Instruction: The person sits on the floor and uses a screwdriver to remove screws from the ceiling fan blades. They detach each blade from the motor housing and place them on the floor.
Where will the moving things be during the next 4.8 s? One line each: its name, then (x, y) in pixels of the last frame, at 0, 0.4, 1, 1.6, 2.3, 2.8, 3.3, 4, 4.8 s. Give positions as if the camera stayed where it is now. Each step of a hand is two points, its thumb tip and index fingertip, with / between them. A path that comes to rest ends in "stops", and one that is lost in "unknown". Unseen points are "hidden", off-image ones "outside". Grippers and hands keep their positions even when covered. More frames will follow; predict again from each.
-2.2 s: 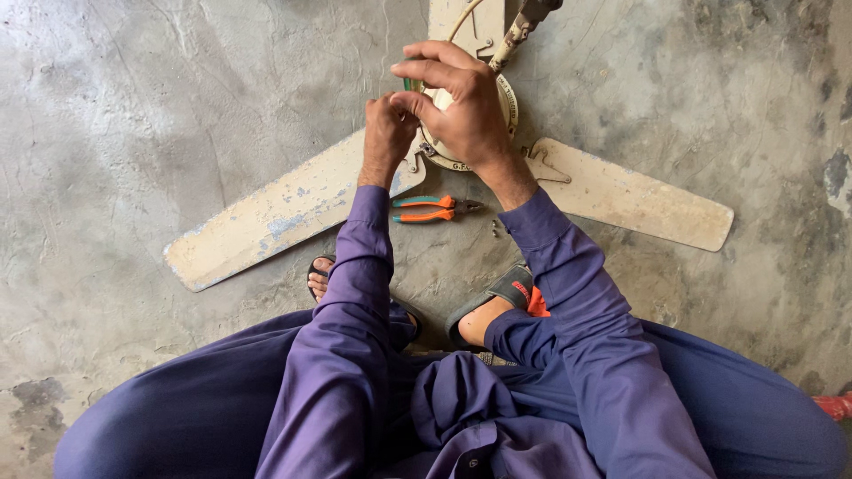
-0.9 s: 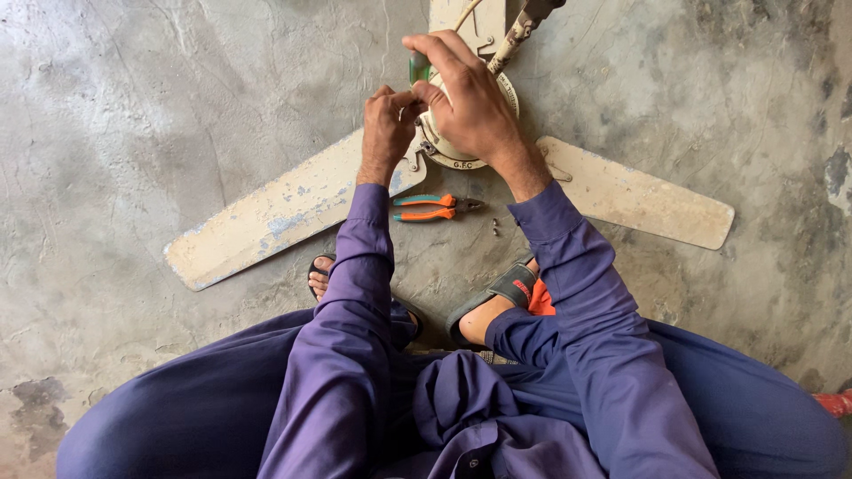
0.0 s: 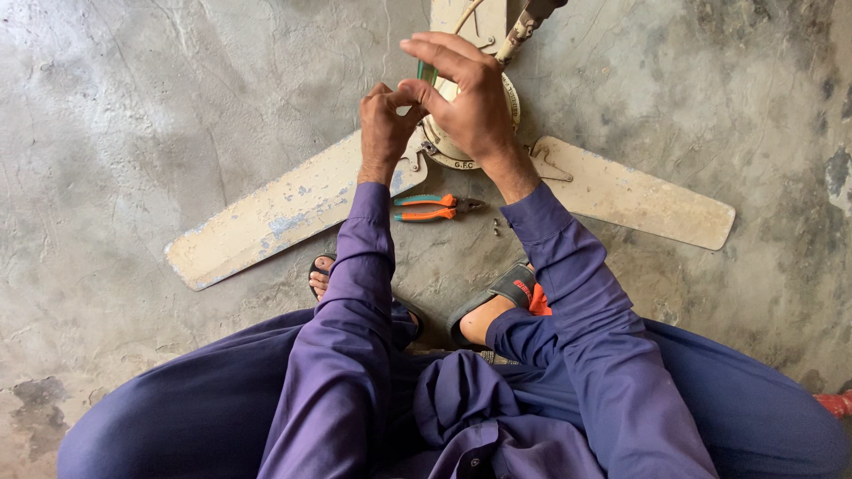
green-handled screwdriver: (426, 76) (418, 75) (432, 90) (493, 134) (553, 181) (566, 216) (556, 227) stops
cream fan blade with blue chips: (286, 213) (286, 213) (286, 213) (286, 213) (286, 213) (286, 213) (286, 215) (282, 216) (218, 230)
small metal screws: hidden hidden (414, 124) (417, 124) (458, 189) (482, 226) stops
left hand: (424, 105)/(418, 96) (422, 105)/(421, 102) (414, 125)/(412, 105) (417, 121)/(411, 121) (468, 211)/(468, 209) (472, 217)/(479, 214) (408, 187)/(371, 109) (395, 200)/(373, 115) (317, 165)/(249, 91)
right hand: (400, 85)/(405, 41) (416, 81)/(400, 55) (437, 88)/(415, 74) (493, 135)/(480, 115) (551, 156)/(538, 151) (561, 186)/(548, 187) (546, 196)/(537, 196) (543, 200)/(534, 202) (544, 204)/(534, 206)

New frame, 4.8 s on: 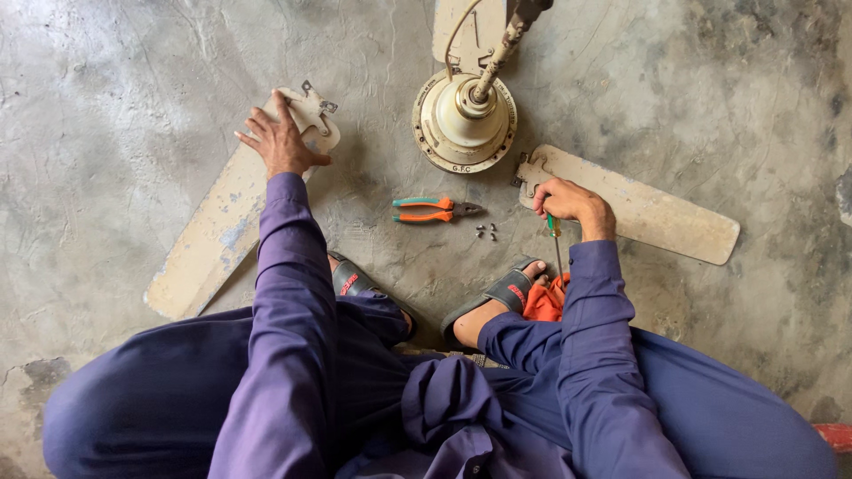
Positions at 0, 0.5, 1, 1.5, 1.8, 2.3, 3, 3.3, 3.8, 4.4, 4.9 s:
green-handled screwdriver: (554, 233) (565, 240) (579, 232) (553, 239) (549, 216) stops
cream fan blade with worn edges: (469, 29) (469, 29) (469, 29) (469, 29) (469, 29) (469, 29) (449, 3) (397, 13) (278, 83) (287, 143) (281, 146)
fan motor housing with downrod: (465, 121) (465, 121) (465, 121) (483, 122) (479, 120) (473, 121) (467, 122) (469, 123) (474, 124) (477, 125) (484, 129)
left hand: (331, 162)/(273, 91) (325, 177)/(268, 118) (423, 138)/(398, 54) (516, 61)/(525, 18) (519, 55)/(526, 22) (445, 63)/(446, 47) (423, 122)/(418, 122) (430, 144)/(425, 147) (455, 172)/(454, 174) (464, 177)/(459, 185) (443, 175)/(432, 136)
right hand: (549, 207)/(539, 210) (560, 219)/(549, 218) (567, 209)/(557, 209) (537, 219)/(537, 209) (504, 112)/(518, 90) (499, 74)/(499, 79) (500, 78)/(500, 78) (496, 81)/(496, 83) (496, 87)/(498, 87) (487, 90)/(491, 80) (567, 180)/(571, 183)

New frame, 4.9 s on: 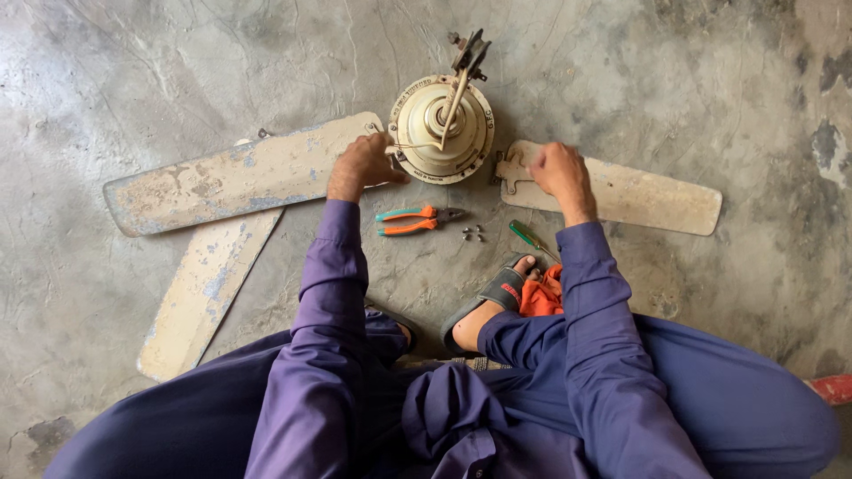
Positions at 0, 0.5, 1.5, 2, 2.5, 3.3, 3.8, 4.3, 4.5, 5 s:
green-handled screwdriver: (535, 243) (516, 227) (516, 230) (489, 225) (213, 163) (149, 139) (179, 133) (189, 133) (183, 129) (199, 130)
left hand: (406, 181)/(390, 143) (453, 147)/(449, 131) (488, 115)/(501, 105) (468, 129)/(465, 97) (393, 136)/(406, 126) (394, 141)/(395, 138) (394, 141)/(394, 139) (393, 174)/(382, 123) stops
right hand: (532, 168)/(536, 170) (513, 226)/(523, 206) (510, 223)/(512, 206) (497, 210)/(496, 186) (423, 136)/(412, 100) (392, 124)/(358, 102) (391, 127)/(354, 101) (372, 106)/(373, 124) (375, 106)/(380, 128) (359, 109)/(370, 131)

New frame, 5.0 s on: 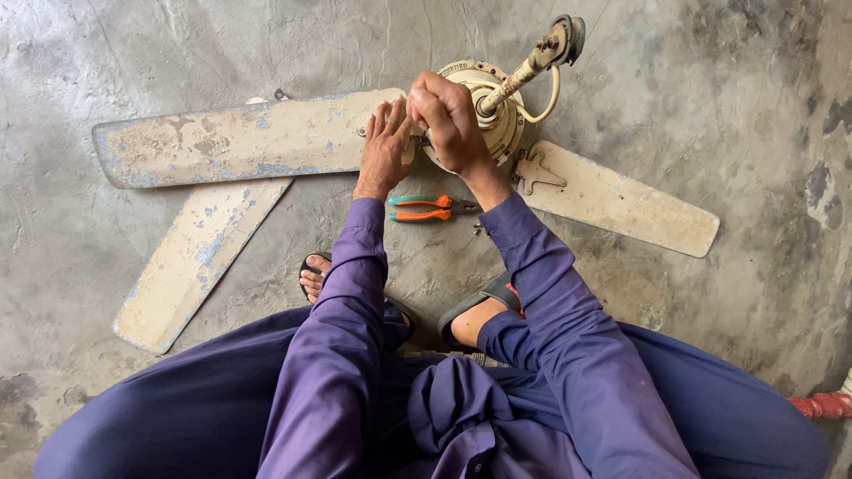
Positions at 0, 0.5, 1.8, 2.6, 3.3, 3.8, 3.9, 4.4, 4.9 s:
green-handled screwdriver: (421, 126) (426, 123) (418, 118) (426, 121) (439, 115) (432, 124) (430, 116) (428, 121) (434, 114)
left hand: (406, 160)/(415, 109) (422, 140)/(422, 129) (439, 160)/(425, 114) (436, 159)/(423, 116) (434, 153)/(422, 116) (419, 122)/(421, 124) (424, 124)/(424, 126) (429, 130)/(422, 127) (432, 133)/(430, 123)
right hand: (421, 92)/(424, 116) (431, 81)/(428, 103) (426, 84)/(438, 116) (440, 88)/(437, 118) (443, 72)/(438, 129) (442, 100)/(409, 123) (422, 129)/(415, 100) (433, 105)/(408, 99) (421, 123)/(419, 98)

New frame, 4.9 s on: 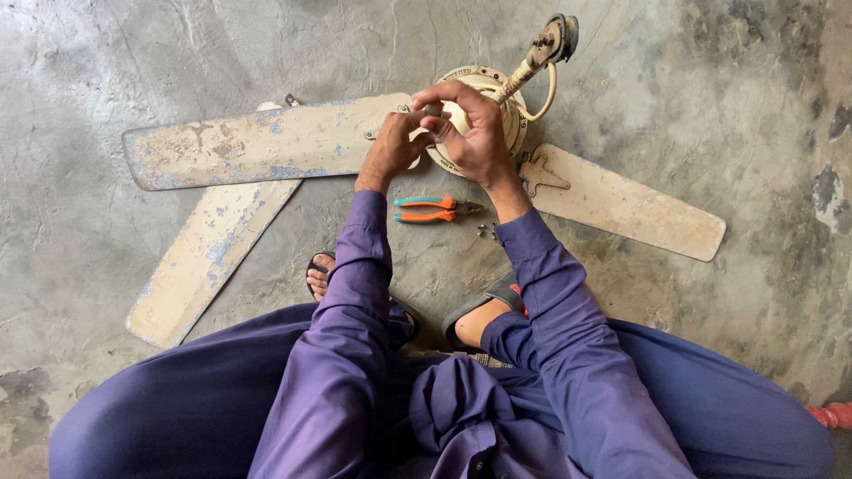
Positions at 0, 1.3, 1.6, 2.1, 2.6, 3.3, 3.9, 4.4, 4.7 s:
green-handled screwdriver: (433, 113) (441, 109) (448, 111) (468, 112) (511, 120) (481, 113) (435, 74) stops
small metal screw: hidden hidden hidden (429, 137) (455, 171) (491, 218) stops
left hand: (437, 135)/(434, 125) (429, 125)/(430, 127) (437, 135)/(429, 131) (427, 143)/(423, 142) (478, 209)/(482, 207) (451, 137)/(442, 125) (436, 93)/(435, 90) stops
right hand: (420, 122)/(418, 98) (419, 123)/(421, 82) (424, 114)/(421, 87) (443, 114)/(440, 91) (484, 124)/(479, 100) (461, 110)/(456, 92) (439, 51)/(426, 57) (437, 54)/(424, 63) (438, 34)/(422, 62)

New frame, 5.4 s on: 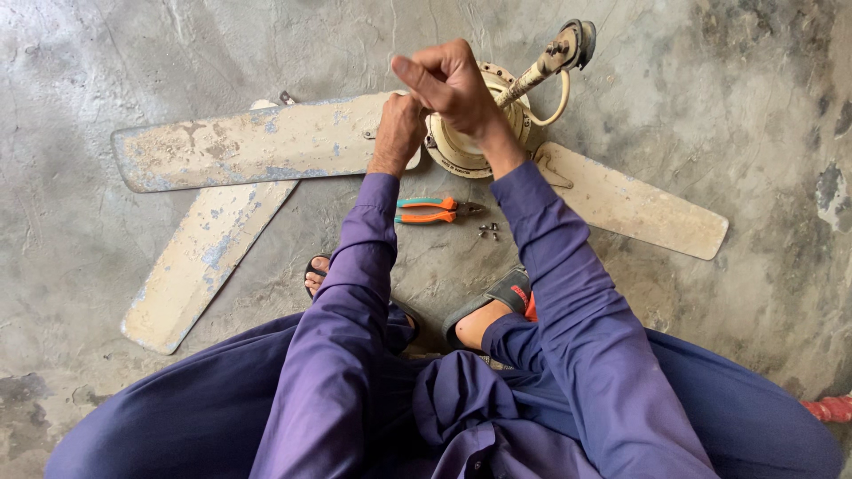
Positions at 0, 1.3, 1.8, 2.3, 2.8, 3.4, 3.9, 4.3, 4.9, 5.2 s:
right hand: (401, 70)/(439, 106) (402, 94)/(413, 55) (422, 81)/(402, 57) (434, 76)/(418, 37) (420, 69)/(418, 44) (424, 73)/(409, 33) (430, 61)/(431, 28) (421, 63)/(434, 29) (419, 68)/(426, 41) (414, 76)/(412, 48)

